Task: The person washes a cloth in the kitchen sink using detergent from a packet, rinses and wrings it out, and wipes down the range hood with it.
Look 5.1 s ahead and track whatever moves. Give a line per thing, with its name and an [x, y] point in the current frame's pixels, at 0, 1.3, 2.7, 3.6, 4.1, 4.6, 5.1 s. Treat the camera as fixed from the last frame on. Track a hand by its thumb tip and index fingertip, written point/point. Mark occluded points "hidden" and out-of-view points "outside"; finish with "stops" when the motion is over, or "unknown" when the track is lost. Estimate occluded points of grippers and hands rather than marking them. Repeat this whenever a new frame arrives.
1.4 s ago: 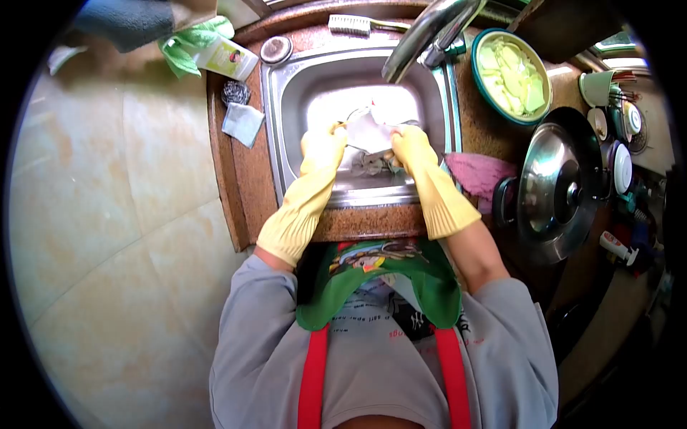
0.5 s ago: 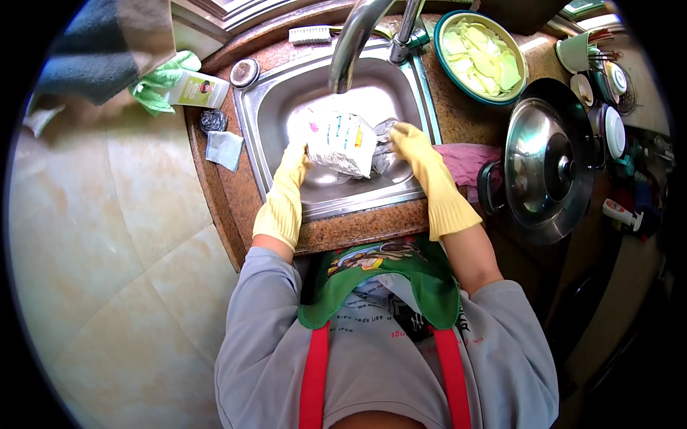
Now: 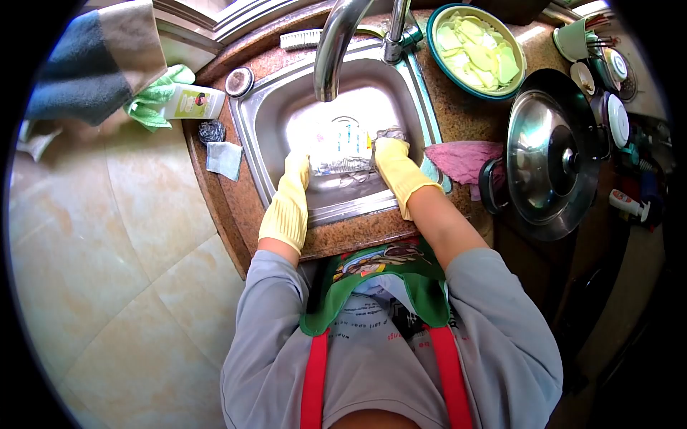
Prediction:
red and white detergent packet: [339, 146] [342, 141] [284, 111] [272, 133] [288, 135] [260, 140] [257, 142]
grey cleaning cloth: [388, 143] [383, 121] hidden [356, 71] [356, 80] [374, 133] [317, 175]
left hand: [307, 143]/[312, 144] [324, 139]/[332, 139] [263, 145]/[260, 138] [276, 148]/[274, 139] [286, 148]/[287, 140] [261, 162]/[259, 153] [256, 165]/[253, 159]
right hand: [378, 146]/[383, 146] [387, 133]/[389, 133] [316, 128]/[314, 121] [358, 66]/[362, 69] [357, 71]/[360, 67] [314, 150]/[317, 145] [336, 170]/[323, 162]

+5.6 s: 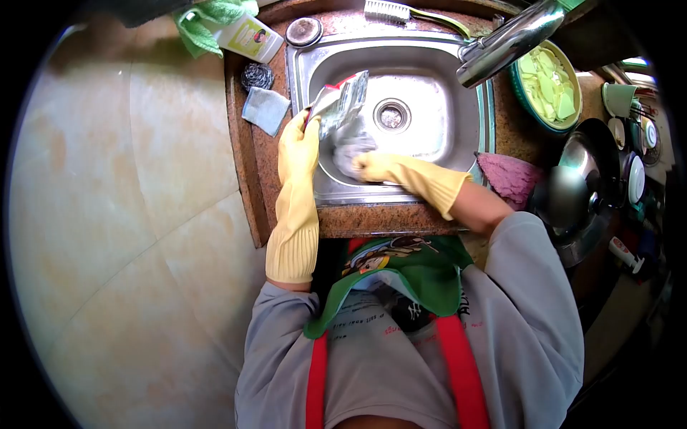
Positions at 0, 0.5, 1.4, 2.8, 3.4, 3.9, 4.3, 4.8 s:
red and white detergent packet: [341, 103] [350, 92] [411, 105] stops
grey cleaning cloth: [353, 151] [378, 159] [372, 160] [343, 162] [354, 144] [379, 139] [387, 157] [374, 126]
left hand: [314, 119]/[308, 113] [328, 104]/[320, 97] [309, 110]/[298, 98] [252, 159]/[280, 128] [349, 177]/[351, 137] [346, 130]/[353, 134] [369, 118]/[392, 127] [344, 119]/[379, 120]
right hand: [364, 176]/[364, 177] [372, 194]/[365, 187] [336, 189]/[323, 180] [331, 197]/[328, 194] [349, 129]/[340, 123] [396, 115]/[381, 127] [376, 122]/[376, 110] [378, 112]/[371, 104]

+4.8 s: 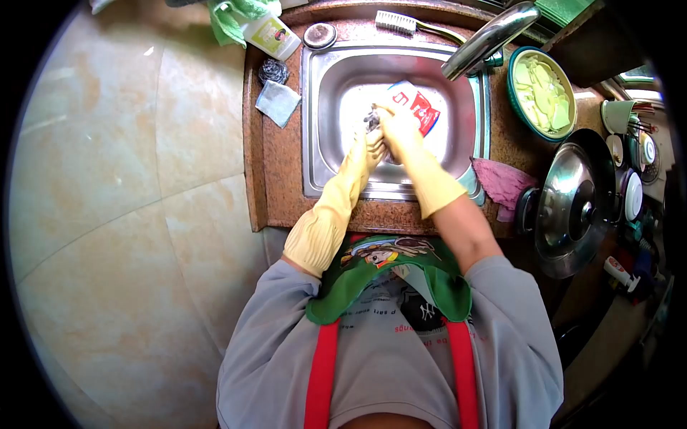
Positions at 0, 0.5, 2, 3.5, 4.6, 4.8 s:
grey cleaning cloth: [375, 124] [367, 140] [368, 67] [353, 152] [474, 152] [462, 166]
left hand: [347, 115]/[380, 120] [372, 124]/[388, 130] [326, 51]/[329, 22] [283, 154]/[272, 140] [398, 161]/[398, 142] [399, 157]/[398, 141]
right hand: [380, 112]/[374, 105] [362, 111]/[361, 117] [370, 54]/[375, 45] [334, 182]/[329, 178] [469, 176]/[469, 167] [423, 191]/[426, 191]

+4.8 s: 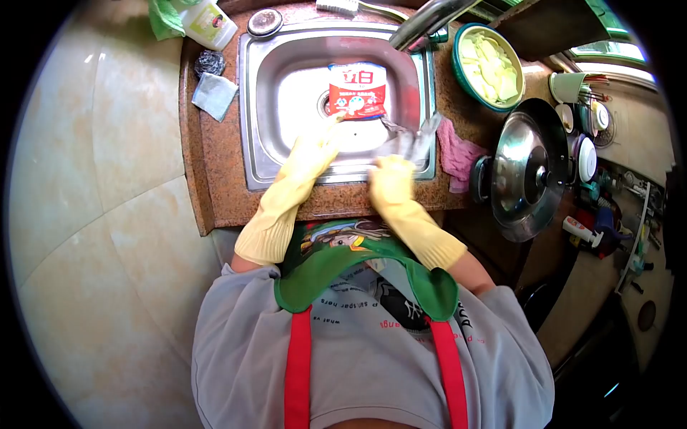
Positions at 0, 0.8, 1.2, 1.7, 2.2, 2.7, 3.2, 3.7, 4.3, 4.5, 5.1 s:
grey cleaning cloth: [408, 143] [382, 142] [381, 131] [369, 128] stops
green-handled scrub brush: [360, 8] [360, 8] [360, 8] [353, 26] [326, 168] [340, 174] [375, 177] [283, 173] [280, 143] [277, 132] [273, 60]
left hand: [344, 137]/[342, 121] [305, 142]/[297, 120] [342, 134]/[341, 123] [261, 148]/[260, 137] [232, 155]/[229, 148] [258, 149]/[261, 140] [372, 167]/[370, 165] [271, 165]/[265, 143] [269, 139]/[256, 120] [270, 123]/[256, 102] [268, 48]/[264, 27]
right hand: [371, 170]/[374, 170] [385, 140]/[378, 134] [400, 118]/[411, 101] [360, 22]/[366, 21] [342, 172]/[322, 164] [340, 169]/[328, 160] [376, 180]/[369, 170] [290, 163]/[283, 153] [282, 154]/[276, 141] [280, 137]/[276, 124] [274, 66]/[270, 57]

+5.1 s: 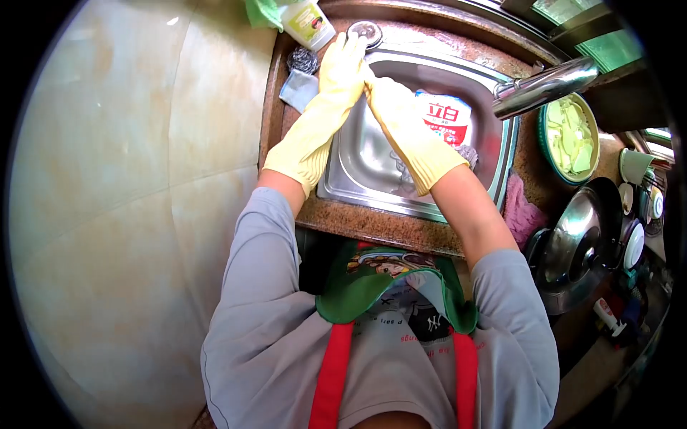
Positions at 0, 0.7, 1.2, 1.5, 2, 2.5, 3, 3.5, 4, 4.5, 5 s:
green-handled scrub brush: [368, 77] [378, 70] [423, 79] [493, 115] [458, 114] [490, 90] [493, 83] [474, 84] [500, 121] [497, 128] [490, 164]
left hand: [365, 63]/[364, 41] [361, 50]/[365, 31] [391, 63]/[389, 42] [434, 116]/[429, 107] [450, 93]/[452, 106] [492, 80]/[484, 89] [496, 82]/[472, 76] [488, 79]/[464, 71] [503, 118]/[479, 120] [501, 131]/[477, 132] [497, 170]/[477, 165]
right hand: [368, 84]/[365, 72] [391, 86]/[390, 78] [421, 96]/[426, 101] [480, 115]/[489, 109] [433, 155]/[447, 133] [458, 175]/[468, 160] [450, 182]/[457, 168] [448, 187]/[454, 173] [457, 188]/[457, 178] [494, 202]/[489, 194] [511, 204]/[501, 204]

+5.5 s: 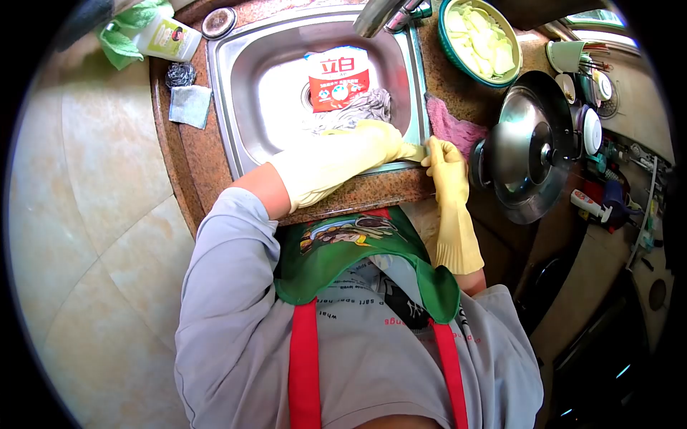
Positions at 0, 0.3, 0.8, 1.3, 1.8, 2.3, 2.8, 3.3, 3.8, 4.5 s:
grey cleaning cloth: [355, 110] [355, 110] [355, 110] [355, 110] [355, 110] [355, 110] [355, 110] [343, 120] [325, 84] [333, 104]
green-handled scrub brush: [400, 150] [397, 147] [390, 151] [394, 149] [285, 136] [278, 163] [321, 114] [293, 129] [316, 131] [311, 130]
left hand: [403, 161]/[394, 146] [413, 149]/[396, 139] [411, 154]/[385, 152] [411, 151]/[394, 147] [308, 139]/[301, 135] [304, 157]/[292, 155] [339, 94]/[333, 84] [300, 99]/[303, 114] [319, 100]/[326, 119] [307, 117]/[312, 132]
right hand: [432, 141]/[427, 145] [423, 153]/[420, 142] [412, 154]/[412, 155] [432, 130]/[430, 117] [418, 136]/[415, 125] [410, 131]/[407, 120] [385, 117]/[383, 105] [361, 117]/[362, 117] [320, 99]/[321, 96] [328, 96]/[336, 95]

